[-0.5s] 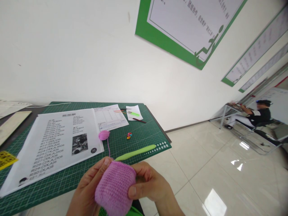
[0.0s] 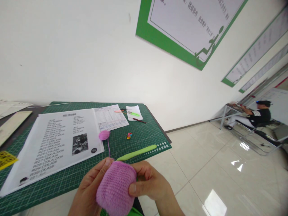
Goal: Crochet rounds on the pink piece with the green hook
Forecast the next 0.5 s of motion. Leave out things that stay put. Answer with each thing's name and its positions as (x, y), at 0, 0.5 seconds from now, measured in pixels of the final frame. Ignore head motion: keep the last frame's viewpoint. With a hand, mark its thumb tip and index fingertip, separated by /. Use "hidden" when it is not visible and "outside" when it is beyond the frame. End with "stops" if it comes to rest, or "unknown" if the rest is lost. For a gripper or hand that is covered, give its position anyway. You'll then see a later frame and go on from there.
right hand: (130, 198)/(121, 190) outside/(118, 202)

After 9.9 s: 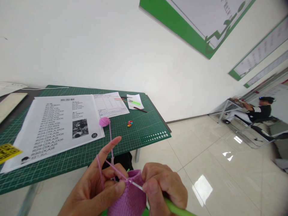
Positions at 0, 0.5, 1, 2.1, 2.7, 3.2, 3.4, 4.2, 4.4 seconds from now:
pink crocheted piece: (128, 196) (127, 197) (131, 196) (128, 188) (133, 182) (130, 171) (129, 181) (135, 198) (136, 199)
green crochet hook: (166, 203) (179, 201) (161, 200) (155, 191) (161, 183) (149, 191) (154, 196) (176, 198) (178, 193)
left hand: (122, 180)/(114, 142) (123, 181)/(114, 141) (130, 181)/(120, 142) (133, 171)/(109, 138) (133, 168)/(113, 138) (133, 169)/(117, 139) (128, 173)/(120, 142) (126, 182)/(127, 147) (126, 183)/(128, 148)
right hand: (153, 179)/(148, 203) (153, 176)/(166, 202) (150, 181)/(140, 190) (141, 164)/(139, 186) (135, 163)/(149, 181) (142, 177)/(134, 178) (144, 185)/(131, 183) (155, 177)/(142, 199) (158, 175)/(147, 199)

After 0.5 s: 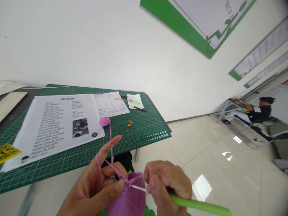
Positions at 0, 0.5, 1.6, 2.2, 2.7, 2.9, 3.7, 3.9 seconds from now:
pink crocheted piece: (128, 197) (131, 195) (128, 187) (134, 181) (130, 170) (130, 180) (136, 198) (137, 198)
green crochet hook: (180, 201) (162, 200) (155, 191) (161, 183) (150, 190) (155, 195) (177, 198) (178, 192)
left hand: (123, 180)/(115, 140) (130, 181)/(121, 142) (133, 170)/(110, 137) (133, 167)/(113, 137) (133, 168)/(117, 139) (128, 173)/(121, 141) (127, 182)/(127, 147) (127, 183)/(129, 148)
right hand: (154, 176)/(167, 202) (150, 181)/(140, 190) (142, 163)/(139, 186) (136, 162)/(149, 180) (143, 176)/(134, 177) (144, 184)/(131, 183) (156, 177)/(142, 199) (159, 174)/(147, 198)

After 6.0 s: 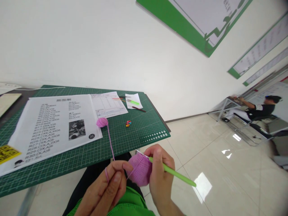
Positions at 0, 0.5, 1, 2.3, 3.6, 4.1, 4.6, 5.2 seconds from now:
pink crocheted piece: (140, 169) (157, 168) (175, 164) (190, 154) hidden hidden (208, 155) (195, 155)
green crochet hook: (166, 168) (181, 157) (194, 155) (210, 154) hidden hidden (230, 156) (214, 151)
right hand: (156, 147)/(144, 161) (171, 140)/(163, 155) (187, 140)/(182, 153) (204, 139)/(200, 146) unknown

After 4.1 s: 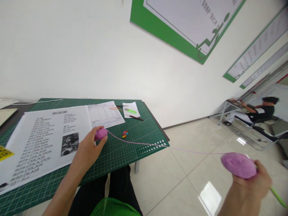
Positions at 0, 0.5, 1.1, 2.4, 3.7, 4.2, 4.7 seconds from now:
pink crocheted piece: hidden (209, 167) (195, 169) (134, 198) (148, 194) (137, 205) (137, 188)
green crochet hook: hidden (233, 168) (215, 164) (155, 177) (163, 172) (151, 182) (157, 181)
small pink yarn ball: (101, 134) (99, 130) (95, 132) stops
left hand: (107, 133)/(105, 126) (105, 132)/(104, 125) (102, 144)/(99, 134) (122, 171)/(122, 174) unknown

